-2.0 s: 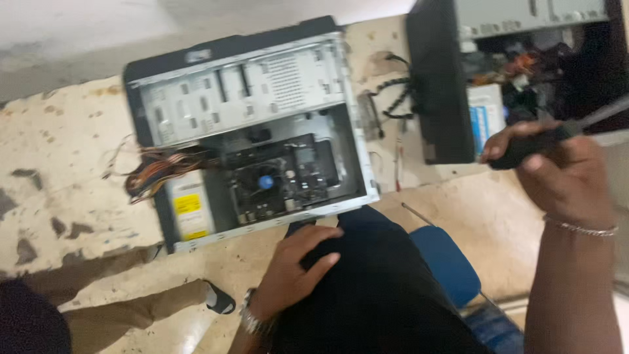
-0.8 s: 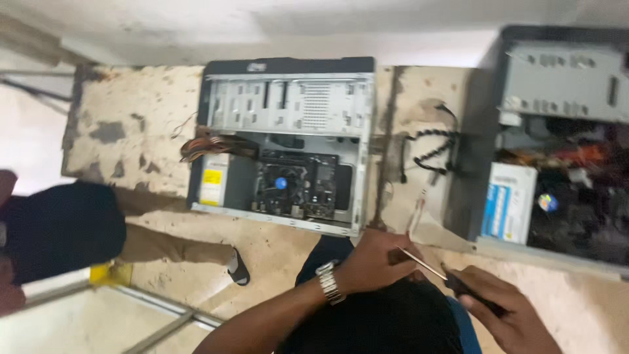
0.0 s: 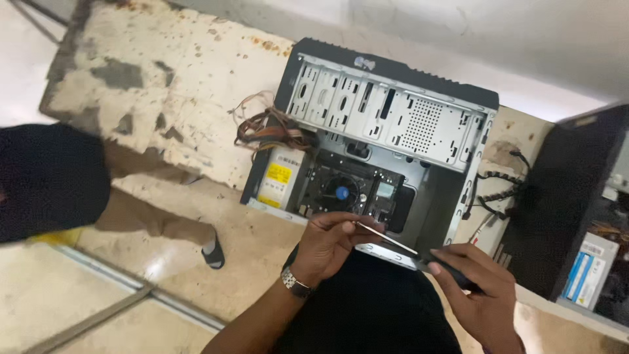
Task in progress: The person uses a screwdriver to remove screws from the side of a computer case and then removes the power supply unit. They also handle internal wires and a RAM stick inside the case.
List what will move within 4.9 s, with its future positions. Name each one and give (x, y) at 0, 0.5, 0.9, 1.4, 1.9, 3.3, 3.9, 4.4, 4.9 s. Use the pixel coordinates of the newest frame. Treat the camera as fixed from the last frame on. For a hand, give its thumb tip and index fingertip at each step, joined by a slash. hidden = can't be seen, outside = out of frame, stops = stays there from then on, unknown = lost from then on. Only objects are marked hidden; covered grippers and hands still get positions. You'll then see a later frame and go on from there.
black-handled screwdriver: (423, 258) (367, 229) (361, 231) (387, 184) (336, 149) (310, 139) (303, 135) stops
left hand: (353, 227)/(361, 220) (313, 193)/(318, 188) (301, 189)/(308, 183) (283, 178)/(280, 129) (268, 149)/(256, 119) (272, 152)/(255, 119) (310, 139)/(313, 114) (315, 138)/(315, 117) (314, 139)/(316, 120)
right hand: (433, 268)/(431, 255) (371, 240)/(377, 229) (372, 251)/(381, 244) (412, 188)/(439, 187) (330, 148)/(342, 140) (308, 149)/(324, 140) (313, 131)/(324, 147) (309, 134)/(318, 145) (315, 134)/(324, 144)

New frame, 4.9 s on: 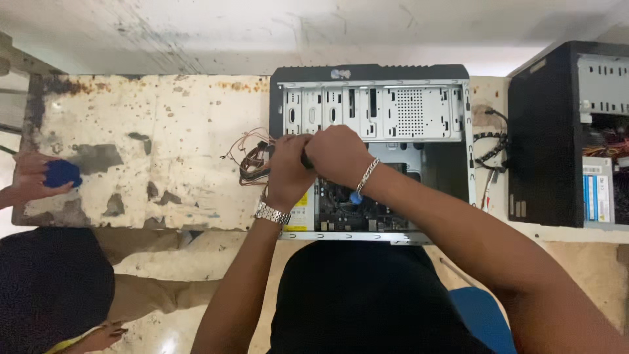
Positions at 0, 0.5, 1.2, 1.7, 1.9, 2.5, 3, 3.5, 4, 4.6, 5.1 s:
black-handled screwdriver: (308, 157) (307, 159) (306, 159) (307, 156) (306, 159) (306, 159) (310, 157) (487, 185) outside (522, 248) (499, 194)
left hand: (320, 157)/(316, 139) (321, 161)/(314, 139) (321, 160)/(315, 131) (329, 159)/(323, 141) (319, 157)/(317, 138) (317, 157)/(312, 134) (314, 156)/(315, 135) (306, 200)/(287, 183) (373, 173)/(345, 154) (486, 225)/(472, 197) (275, 222)/(270, 214)
right hand: (319, 152)/(331, 159) (318, 150)/(330, 161) (315, 152)/(325, 158) (316, 152)/(325, 162) (313, 156)/(327, 165) (313, 146)/(325, 154) (316, 152)/(329, 158) (506, 200)/(504, 195) outside (504, 254)/(497, 240) (480, 189)/(481, 164)

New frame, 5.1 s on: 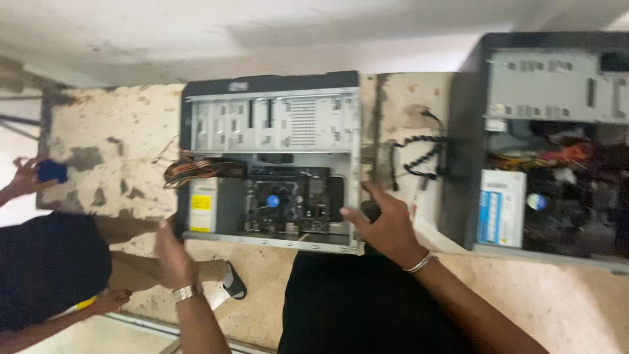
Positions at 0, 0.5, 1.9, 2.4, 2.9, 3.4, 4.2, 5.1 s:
black-handled screwdriver: (371, 209) (388, 177) (404, 190) (408, 194) (393, 202) (368, 213) (244, 212) (255, 218)
open computer case with yellow-labelled power supply: (271, 162) (291, 158) (335, 152) (332, 153) (285, 152) stops
left hand: (162, 225)/(173, 216) (184, 223)/(174, 207) (170, 172)/(171, 177) (180, 174)/(178, 165) (148, 177)/(151, 174) (151, 220)/(153, 213) (217, 215)/(221, 213) (218, 220)/(222, 214)
right hand: (345, 205)/(364, 177) (375, 188)/(384, 161) (393, 193)/(394, 178) (394, 193)/(406, 174) (350, 215)/(363, 192) (361, 219)/(375, 179) (243, 221)/(251, 211) (257, 225)/(264, 215)

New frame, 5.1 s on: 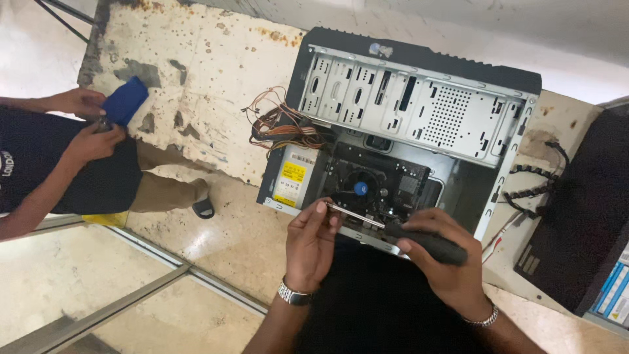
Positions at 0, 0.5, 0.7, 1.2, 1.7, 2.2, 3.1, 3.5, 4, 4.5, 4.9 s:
black-handled screwdriver: (395, 230) (411, 224) (398, 213) (355, 196) (336, 192) (317, 192) hidden hidden hidden hidden hidden
left hand: (323, 207)/(328, 201) (333, 216)/(340, 211) (304, 216)/(329, 208) (246, 230)/(257, 220) (256, 233)/(264, 224) (263, 225)/(272, 222) (308, 199)/(301, 224) (296, 208)/(297, 223) (300, 201)/(301, 217) stops
right hand: (400, 241)/(404, 229) (423, 234)/(464, 217) (415, 221)/(451, 204) (353, 206)/(363, 180) (329, 196)/(329, 175) (318, 205)/(314, 178) (295, 205)/(301, 201) (295, 215)/(301, 214) (288, 217)/(296, 212) (290, 219)/(286, 207) (294, 217)/(292, 206)

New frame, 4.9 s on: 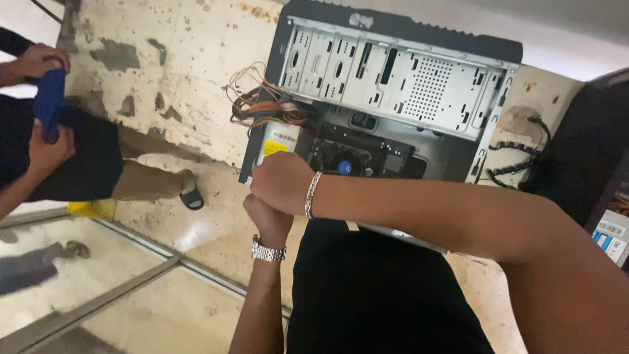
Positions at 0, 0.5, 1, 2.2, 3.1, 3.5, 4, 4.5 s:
left hand: (286, 184)/(286, 199) (288, 185)/(287, 199) (294, 187)/(293, 201) (289, 177)/(284, 198) (290, 181)/(285, 186) (291, 180)/(284, 175) (289, 179)/(283, 170) (286, 178)/(287, 171)
right hand: (277, 197)/(275, 186) (279, 197)/(276, 186) (268, 194)/(271, 184) (283, 190)/(295, 187) (286, 185)/(296, 181) (277, 195)/(293, 188) (290, 183)/(306, 184) (275, 180)/(300, 172)

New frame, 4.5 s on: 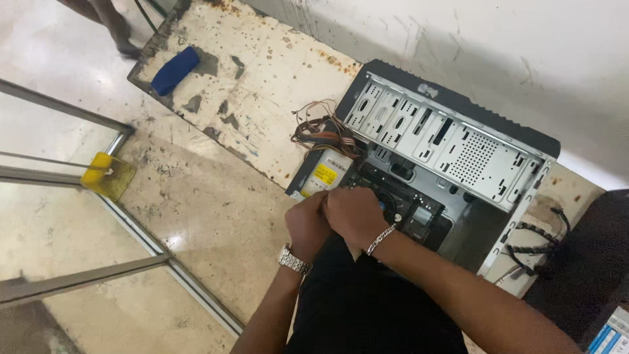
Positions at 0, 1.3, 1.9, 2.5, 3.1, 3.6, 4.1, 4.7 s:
black-handled screwdriver: hidden (538, 264) (513, 274) (474, 262) (506, 253) stops
left hand: (328, 201)/(330, 196) (311, 173)/(297, 167) (283, 163)/(297, 170) (356, 212)/(362, 188) (290, 176)/(290, 179) (314, 192)/(320, 189) (381, 248)/(367, 240) (375, 204)/(381, 190)
right hand: (320, 200)/(342, 199) (479, 252)/(499, 266) (507, 270)/(491, 288) (472, 277)/(468, 275) (509, 254)/(528, 239) (436, 219)/(432, 212) (428, 216)/(426, 217) (531, 282)/(530, 285)

